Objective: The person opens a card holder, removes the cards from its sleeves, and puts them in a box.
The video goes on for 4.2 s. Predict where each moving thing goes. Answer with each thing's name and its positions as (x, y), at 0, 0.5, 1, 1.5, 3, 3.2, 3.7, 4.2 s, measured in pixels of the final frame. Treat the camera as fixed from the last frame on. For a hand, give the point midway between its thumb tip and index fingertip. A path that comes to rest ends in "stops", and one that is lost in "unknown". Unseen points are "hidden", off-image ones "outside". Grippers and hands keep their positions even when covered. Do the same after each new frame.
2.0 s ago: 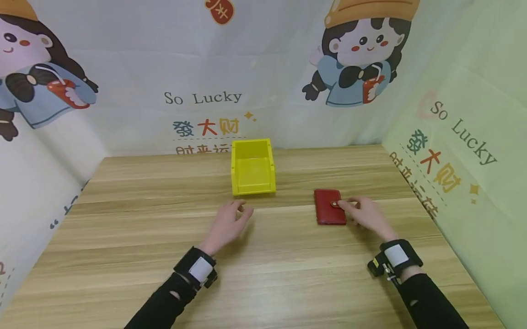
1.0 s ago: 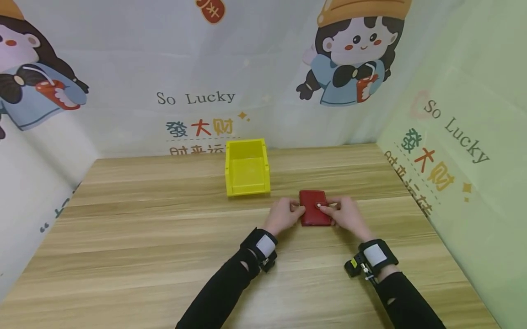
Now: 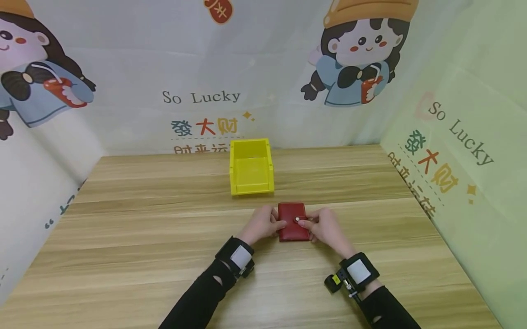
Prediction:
red card holder: (293, 222) (274, 229) (267, 234) stops
left hand: (275, 220) (256, 226) (249, 230) (247, 221) stops
right hand: (291, 217) (274, 222) (267, 226) (265, 226) (260, 230) (261, 229) (261, 228) (267, 228)

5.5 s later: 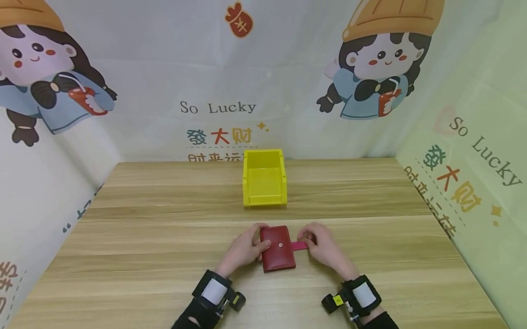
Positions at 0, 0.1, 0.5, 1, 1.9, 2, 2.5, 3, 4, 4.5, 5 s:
left hand: (263, 230) (264, 230) (266, 230) (269, 228) (266, 225) (262, 225) (244, 230) (236, 233) (261, 233) stops
right hand: (293, 235) (292, 236) (283, 235) (284, 231) (282, 237) (282, 238) (282, 237) (282, 237) (280, 237) (279, 236) (278, 232)

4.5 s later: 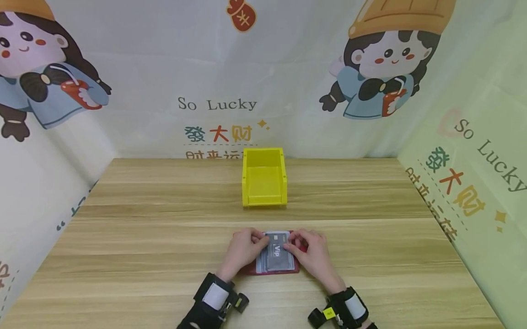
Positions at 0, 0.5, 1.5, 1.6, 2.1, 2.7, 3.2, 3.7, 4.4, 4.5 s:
black VIP card: (278, 251) (277, 251) (276, 251) (276, 251) (270, 251) (262, 250) (249, 238) (251, 211) (267, 179) (267, 178)
left hand: (260, 234) (260, 235) (260, 235) (260, 235) (257, 234) (253, 236) (241, 227) (242, 200) (257, 174) (259, 175)

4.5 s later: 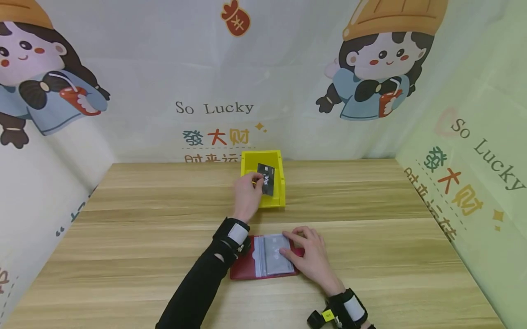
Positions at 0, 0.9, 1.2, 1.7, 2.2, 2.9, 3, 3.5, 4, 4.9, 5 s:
left hand: (257, 177) (263, 184) (263, 189) (265, 191) (269, 191) (254, 242) (254, 244) (255, 247) (253, 241) (248, 240) (246, 240)
right hand: (275, 236) (275, 237) (275, 237) (275, 237) (275, 236) (275, 235) (274, 235) (271, 234) (272, 235) (267, 244) (270, 241)

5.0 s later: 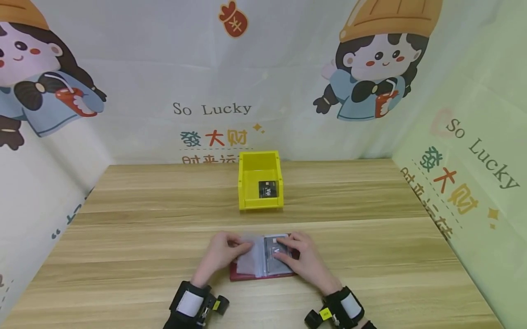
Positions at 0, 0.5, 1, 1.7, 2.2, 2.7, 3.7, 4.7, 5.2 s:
black VIP card: (278, 253) (278, 253) (278, 253) (275, 253) (276, 254) (276, 254) (272, 254) (266, 254) (260, 254)
left hand: (245, 241) (238, 236) (258, 238) (259, 238) (259, 238) (259, 238) (259, 239) (254, 237) (248, 235)

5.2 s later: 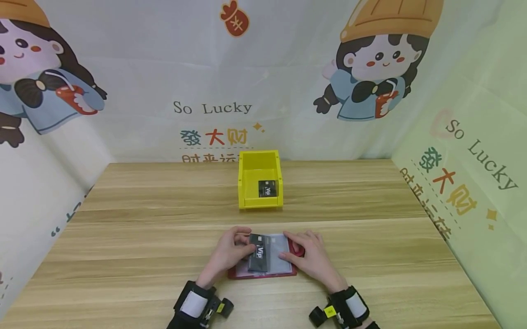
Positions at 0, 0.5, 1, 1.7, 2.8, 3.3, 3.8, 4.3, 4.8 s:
black VIP card: (259, 253) (254, 252) (251, 233) (262, 202) (266, 182) (267, 185) stops
left hand: (247, 234) (242, 233) (239, 219) (250, 194) (254, 178) (258, 186) (260, 193) (263, 190) (267, 217)

